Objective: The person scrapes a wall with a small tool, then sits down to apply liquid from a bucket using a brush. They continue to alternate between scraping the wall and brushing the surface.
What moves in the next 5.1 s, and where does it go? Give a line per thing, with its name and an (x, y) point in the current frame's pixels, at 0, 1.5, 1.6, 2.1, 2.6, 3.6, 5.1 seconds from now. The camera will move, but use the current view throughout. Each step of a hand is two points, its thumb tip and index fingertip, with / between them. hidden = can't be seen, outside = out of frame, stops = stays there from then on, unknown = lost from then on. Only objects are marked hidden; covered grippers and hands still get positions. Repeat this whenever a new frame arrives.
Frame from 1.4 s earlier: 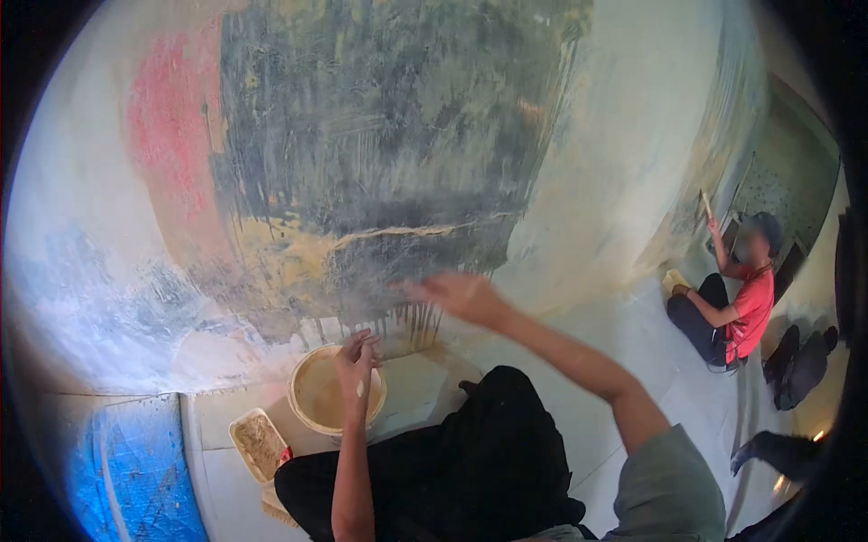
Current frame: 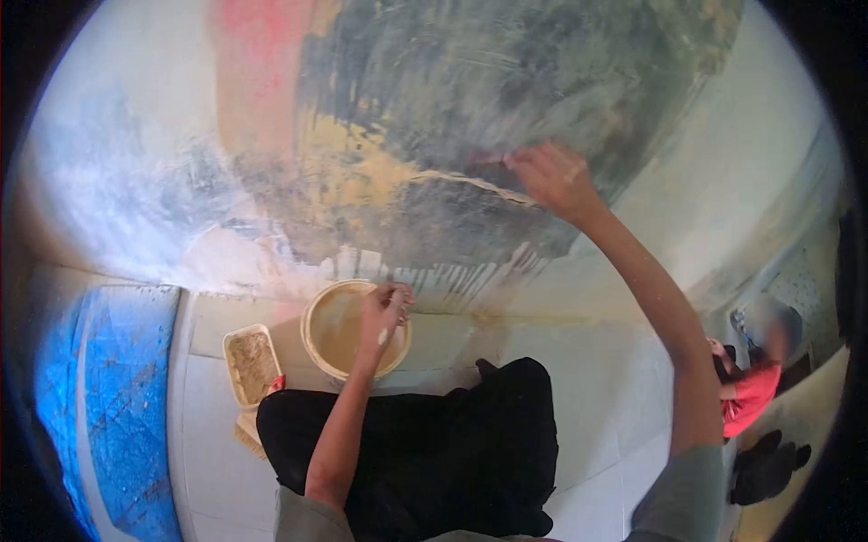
small dark flat scraping tool: (494, 160) (393, 294) (389, 285) (414, 280) (406, 288) (395, 280) (401, 296)
left hand: (399, 287)/(407, 288) (391, 284)/(388, 282) (387, 284)/(385, 282) (397, 287)/(394, 283) (403, 290)/(397, 288) (394, 284)/(392, 275) (402, 297)/(391, 295)
right hand: (544, 132)/(546, 133) (400, 295)/(405, 288) (398, 294)/(404, 287) (421, 275)/(431, 265) (424, 277)/(431, 272) (398, 295)/(406, 288) (409, 306)/(396, 290)

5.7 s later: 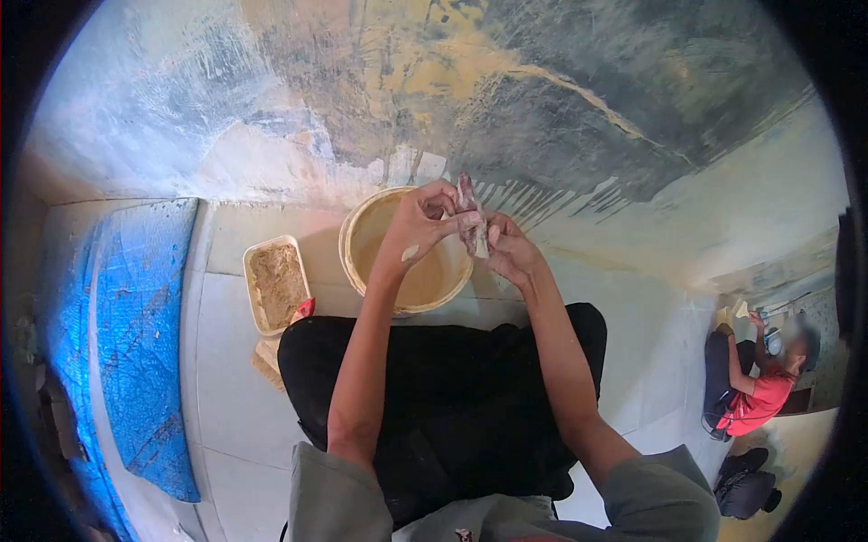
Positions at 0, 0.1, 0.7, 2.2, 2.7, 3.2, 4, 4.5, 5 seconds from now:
small dark flat scraping tool: (472, 217) (471, 216) (472, 206) (494, 60) (475, 99) (452, 123) (457, 15) outside outside
left hand: (476, 219)/(460, 214) (472, 218)/(461, 211) (466, 203)/(460, 201) (371, 170)/(394, 165) (362, 174)/(384, 169) (364, 178)/(382, 172) stops
right hand: (495, 230)/(461, 212) (497, 230)/(458, 212) (480, 212)/(470, 191) (494, 124)/(497, 66) (500, 167)/(479, 110) (495, 176)/(462, 126) (462, 113)/(442, 47) (438, 126)/(411, 64) (467, 78)/(445, 9)

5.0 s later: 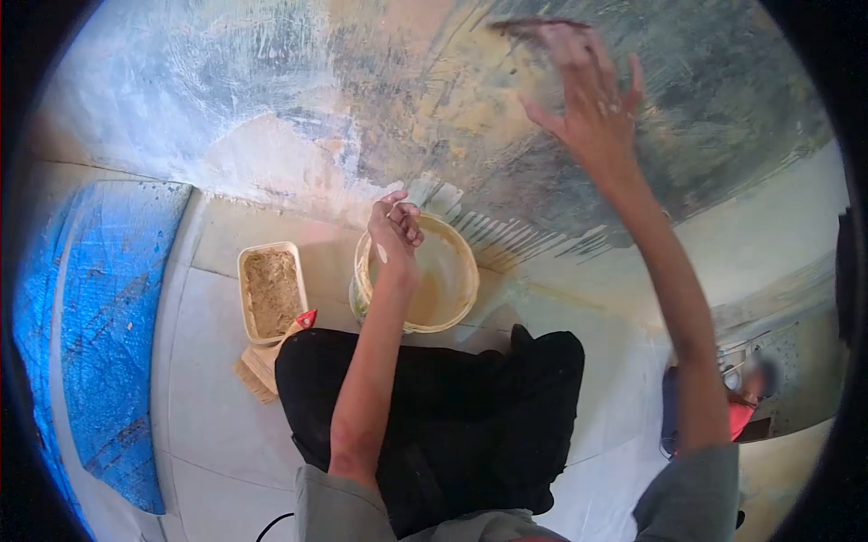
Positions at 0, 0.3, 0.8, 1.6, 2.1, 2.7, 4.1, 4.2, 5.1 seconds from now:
small dark flat scraping tool: (537, 26) (476, 99) (457, 90) (441, 24) outside (429, 29) (456, 227) (441, 218) (398, 197)
left hand: (387, 200)/(401, 194) (385, 200)/(402, 194) (388, 200)/(404, 194) (382, 198)/(399, 193) (383, 202)/(401, 197) (387, 198)/(403, 192) (456, 224)/(452, 217) (439, 215)/(432, 208) (393, 175)/(401, 183)
right hand: (513, 126)/(517, 64) (499, 138)/(514, 73) (480, 138)/(490, 62) (474, 108)/(461, 35) (495, 69)/outside (452, 112)/(449, 39) (444, 248)/(453, 230) (441, 246)/(449, 224) (284, 315)/(283, 308)

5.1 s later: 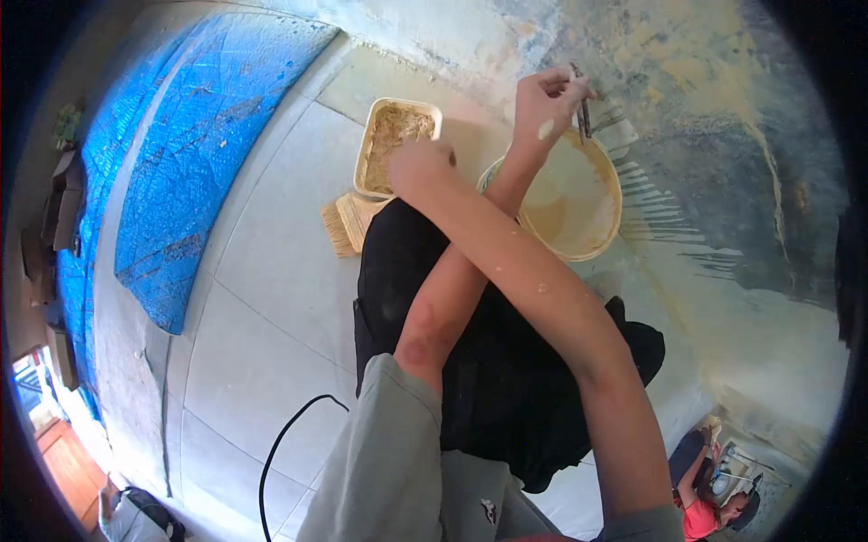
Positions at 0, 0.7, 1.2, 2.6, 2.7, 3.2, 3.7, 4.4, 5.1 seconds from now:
small dark flat scraping tool: (580, 106) (559, 100) (562, 100) (577, 99) (509, 59) (409, 141) hidden hidden hidden
wide wooden paintbrush with red tip: (358, 220) (464, 14) hidden hidden (777, 157) (721, 214) (731, 224) hidden (645, 48)
left hand: (584, 82)/(588, 94) (558, 69)/(561, 81) (564, 70)/(565, 83) (585, 107)/(577, 92) (528, 66)/(518, 53) (420, 130)/(409, 122) (485, 134)/(461, 136) (797, 143)/(763, 156) (601, 74)/(586, 100)
right hand: (405, 174)/(405, 167) (552, 112)/(562, 153) unknown

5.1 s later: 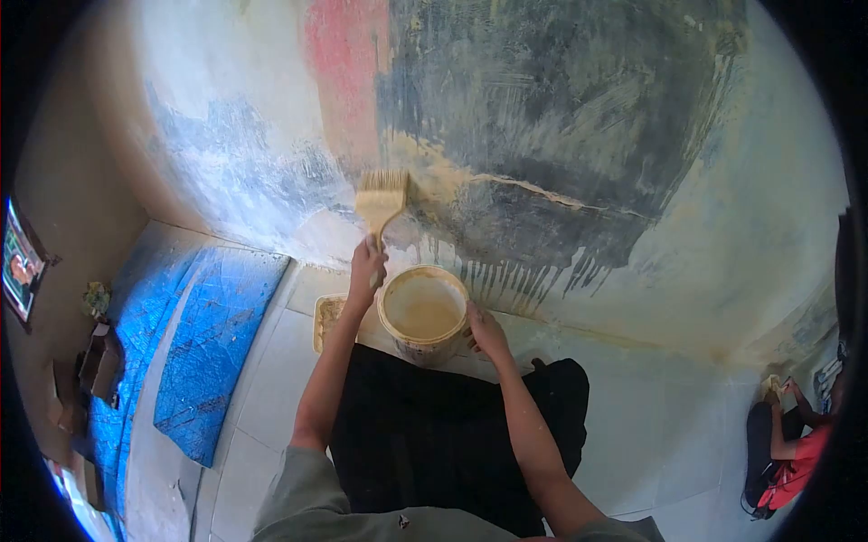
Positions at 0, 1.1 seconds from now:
wide wooden paintbrush with red tip: (380, 206) (391, 114)
left hand: (375, 233)/(383, 249) (379, 140)/(396, 166)
right hand: (474, 304)/(477, 307) (470, 305)/(466, 321)

